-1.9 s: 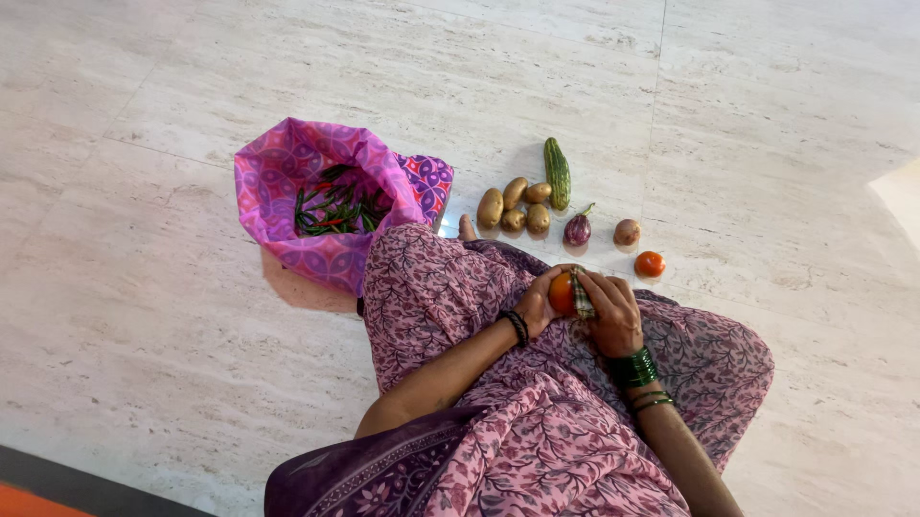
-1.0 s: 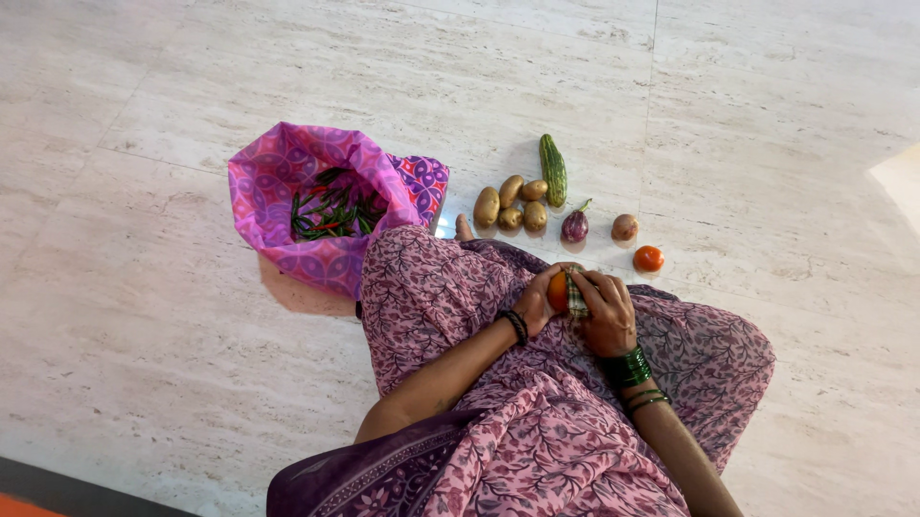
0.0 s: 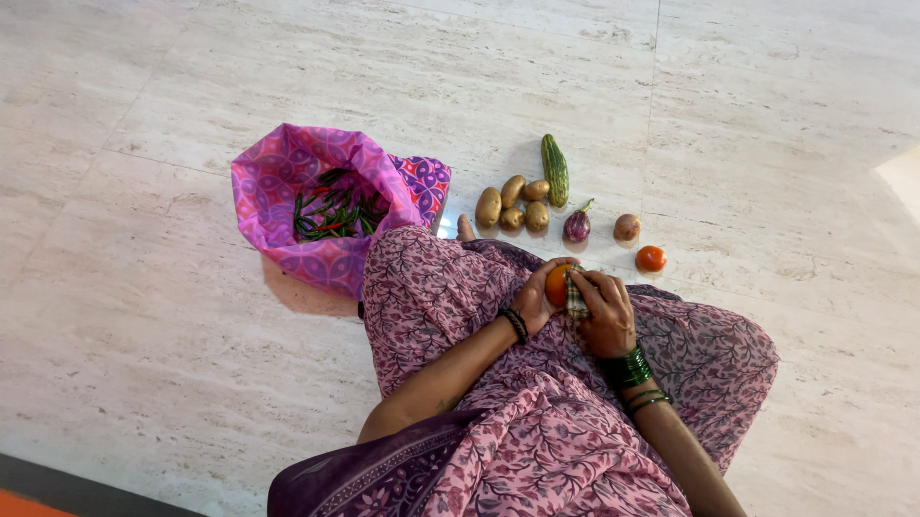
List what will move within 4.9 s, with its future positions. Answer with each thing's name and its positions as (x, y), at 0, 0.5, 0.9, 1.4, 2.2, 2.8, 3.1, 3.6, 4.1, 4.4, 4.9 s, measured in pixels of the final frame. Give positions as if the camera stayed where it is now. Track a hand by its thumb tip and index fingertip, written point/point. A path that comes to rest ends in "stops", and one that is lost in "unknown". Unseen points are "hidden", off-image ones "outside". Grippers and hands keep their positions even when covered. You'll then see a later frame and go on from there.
left hand: (558, 268)/(574, 263) (563, 272)/(582, 271) (556, 266)/(573, 259) (558, 269)/(577, 266) (550, 261)/(569, 258) (556, 266)/(572, 261) (539, 256)/(557, 249) (557, 270)/(576, 265) (559, 268)/(580, 266) (550, 260)/(565, 253) (554, 263)/(570, 254)

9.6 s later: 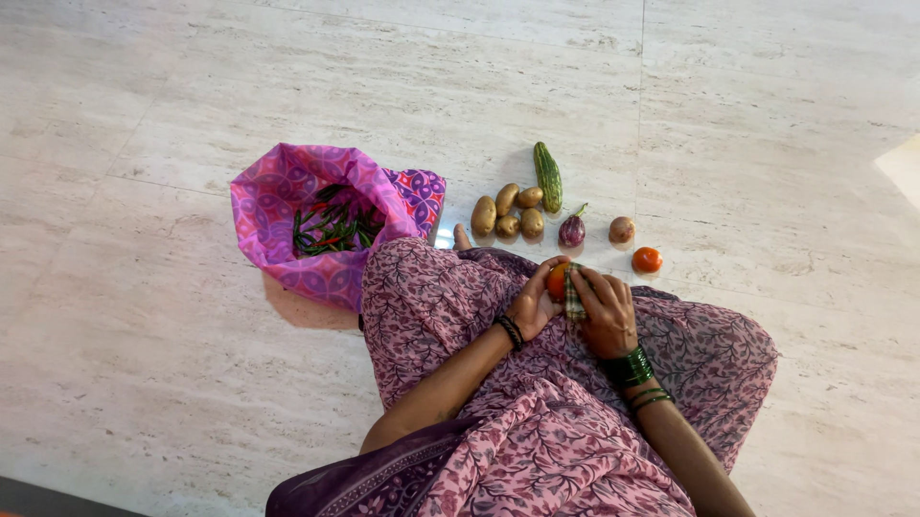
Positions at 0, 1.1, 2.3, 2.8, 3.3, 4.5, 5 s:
checkered cloth: (572, 296) (568, 303) (571, 305) (574, 305) (570, 309) (565, 308) (559, 311)
right hand: (582, 303)/(574, 270) (579, 302)/(566, 277) (583, 298)/(571, 274) (584, 302)/(574, 277) (581, 301)/(569, 277) (577, 303)/(565, 277) (571, 308)/(558, 283)

